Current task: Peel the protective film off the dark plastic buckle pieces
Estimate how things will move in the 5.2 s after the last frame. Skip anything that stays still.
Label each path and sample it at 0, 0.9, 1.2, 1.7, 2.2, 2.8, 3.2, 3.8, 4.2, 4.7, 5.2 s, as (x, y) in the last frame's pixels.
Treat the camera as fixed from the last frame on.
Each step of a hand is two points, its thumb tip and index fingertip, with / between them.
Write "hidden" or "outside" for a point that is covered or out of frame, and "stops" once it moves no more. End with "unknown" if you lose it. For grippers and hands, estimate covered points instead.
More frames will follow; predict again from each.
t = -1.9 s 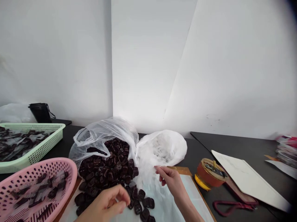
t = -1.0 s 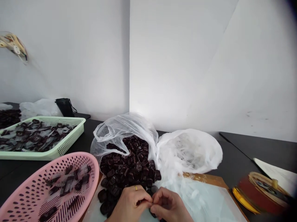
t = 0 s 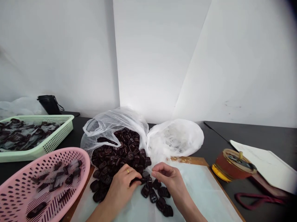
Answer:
dark plastic buckle piece: (135, 182) (138, 174) (138, 173) (139, 173) (141, 175) (141, 176) (141, 177) (141, 176) (141, 178) (142, 177) (144, 180)
small clear plastic film sleeve: (149, 171) (146, 174) (147, 174) (143, 177) (146, 175) (146, 177) (143, 182) (143, 181) (143, 182) (144, 179) (148, 176)
left hand: (139, 180)/(143, 179) (141, 178)/(140, 171) (140, 175)/(138, 164) (137, 171)/(135, 166) (139, 174)/(137, 172) (142, 178)/(140, 170) (142, 179)/(140, 167) (142, 179)/(139, 167) (143, 183)/(140, 168) (144, 182)/(141, 173) (144, 184)/(144, 177)
right hand: (152, 171)/(154, 174) (147, 177)/(148, 178) (149, 178)/(150, 165) (146, 180)/(144, 180) (147, 177)/(146, 181) (145, 180)/(148, 184) (142, 184)/(147, 186) (143, 183)/(148, 186) (141, 185)/(143, 173) (144, 180)/(144, 182) (151, 175)/(150, 180)

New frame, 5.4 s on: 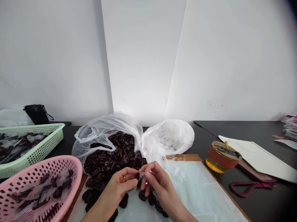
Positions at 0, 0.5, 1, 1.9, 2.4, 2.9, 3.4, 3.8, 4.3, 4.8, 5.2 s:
dark plastic buckle piece: (139, 177) (138, 176) (141, 180) (135, 171) (136, 173) (137, 175) (140, 179) stops
small clear plastic film sleeve: (142, 176) (142, 178) (143, 184) (137, 183) (138, 185) (140, 180) (141, 180) (143, 183) (143, 184) (144, 184) (143, 182)
left hand: (140, 180)/(140, 175) (140, 180)/(138, 173) (144, 185)/(141, 178) (136, 174)/(134, 169) (136, 174)/(134, 169) (138, 179)/(136, 172) (141, 184)/(138, 175) (141, 183)/(139, 175) (144, 185)/(140, 177) (144, 186)/(141, 178) (142, 179)/(143, 176)
right hand: (147, 170)/(146, 174) (142, 175)/(146, 175) (140, 177)/(147, 178) (141, 184)/(137, 182) (140, 184)/(135, 184) (142, 180)/(139, 183) (142, 178)/(145, 179) (141, 179)/(144, 179) (142, 179)/(147, 178) stops

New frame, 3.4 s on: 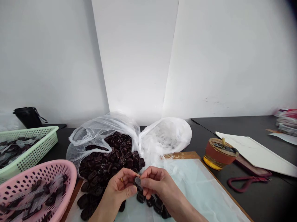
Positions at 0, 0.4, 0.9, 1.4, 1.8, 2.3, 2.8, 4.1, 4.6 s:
small clear plastic film sleeve: (138, 183) (140, 185) (141, 186) (141, 186) (140, 183) (136, 179) (129, 181) hidden hidden
small clear plastic film sleeve: hidden hidden hidden hidden hidden hidden hidden (150, 171) (138, 179)
left hand: (138, 186)/(135, 176) (138, 186)/(136, 176) (141, 188)/(137, 179) (142, 188)/(138, 179) (139, 181)/(140, 178) (137, 180)/(133, 169) (126, 173)/(123, 168) (112, 171)/(113, 158) (132, 174)/(131, 171)
right hand: (139, 180)/(142, 181) (138, 181)/(142, 181) (139, 181)/(144, 179) (139, 180)/(145, 179) (139, 180)/(144, 179) (137, 185)/(140, 182) (141, 189)/(137, 184) (156, 170)/(153, 171) (140, 184)/(144, 181)

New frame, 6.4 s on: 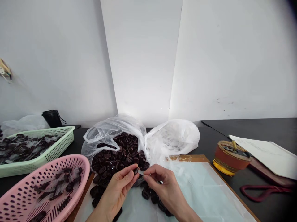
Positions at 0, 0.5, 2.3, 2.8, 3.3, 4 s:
dark plastic buckle piece: (136, 171) (138, 174) (138, 176) (139, 178) (140, 176) (141, 179)
small clear plastic film sleeve: (141, 173) (141, 175) (139, 180) (140, 181) (142, 187) (143, 179)
left hand: (133, 173)/(135, 165) (137, 172)/(137, 169) (138, 181)/(137, 177) (140, 179)/(140, 181) (141, 178)/(140, 173) (141, 180)/(140, 174)
right hand: (145, 175)/(144, 178) (145, 176)/(144, 180) (138, 183)/(141, 185) (139, 179)/(140, 178) (140, 182)/(142, 183) (145, 173)/(145, 177)

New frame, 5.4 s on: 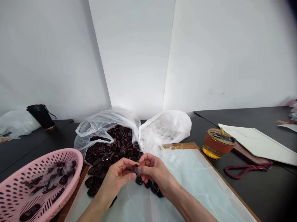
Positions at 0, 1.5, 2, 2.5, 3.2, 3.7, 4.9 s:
small clear plastic film sleeve: (138, 172) (126, 167) hidden hidden hidden hidden hidden
dark plastic buckle piece: hidden hidden (138, 179) (138, 179) (138, 179) (139, 177) (128, 160)
small clear plastic film sleeve: hidden hidden hidden hidden (134, 164) (142, 158) (133, 162)
left hand: (138, 173)/(136, 165) (125, 157)/(119, 163) (83, 150)/(76, 154) (113, 152)/(112, 153) (128, 165)/(133, 167) (140, 179)/(143, 169) (128, 158)/(127, 157)
right hand: (137, 168)/(141, 164) (135, 172)/(130, 168) (145, 153)/(143, 153) (140, 171)/(132, 169) (142, 160)/(136, 163) (142, 154)/(143, 153) (134, 164)/(135, 163)

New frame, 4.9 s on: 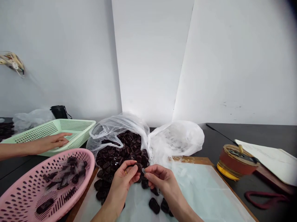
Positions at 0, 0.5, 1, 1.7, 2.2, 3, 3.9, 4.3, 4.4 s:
small clear plastic film sleeve: (144, 171) (144, 169) (146, 171) (145, 173) (145, 176) (143, 177) (142, 174) (141, 173) (142, 178)
left hand: (139, 165)/(136, 164) (139, 166)/(137, 163) (140, 166)/(140, 168) (142, 170)/(140, 167) (143, 176)/(140, 167) (143, 173)/(142, 167) (144, 178)/(144, 167) (142, 178)/(143, 168) (142, 175)/(143, 167)
right hand: (145, 172)/(145, 172) (145, 171)/(146, 170) (146, 169)/(149, 174) (145, 174)/(148, 177) (144, 177)/(149, 180) (142, 181)/(142, 175) unknown

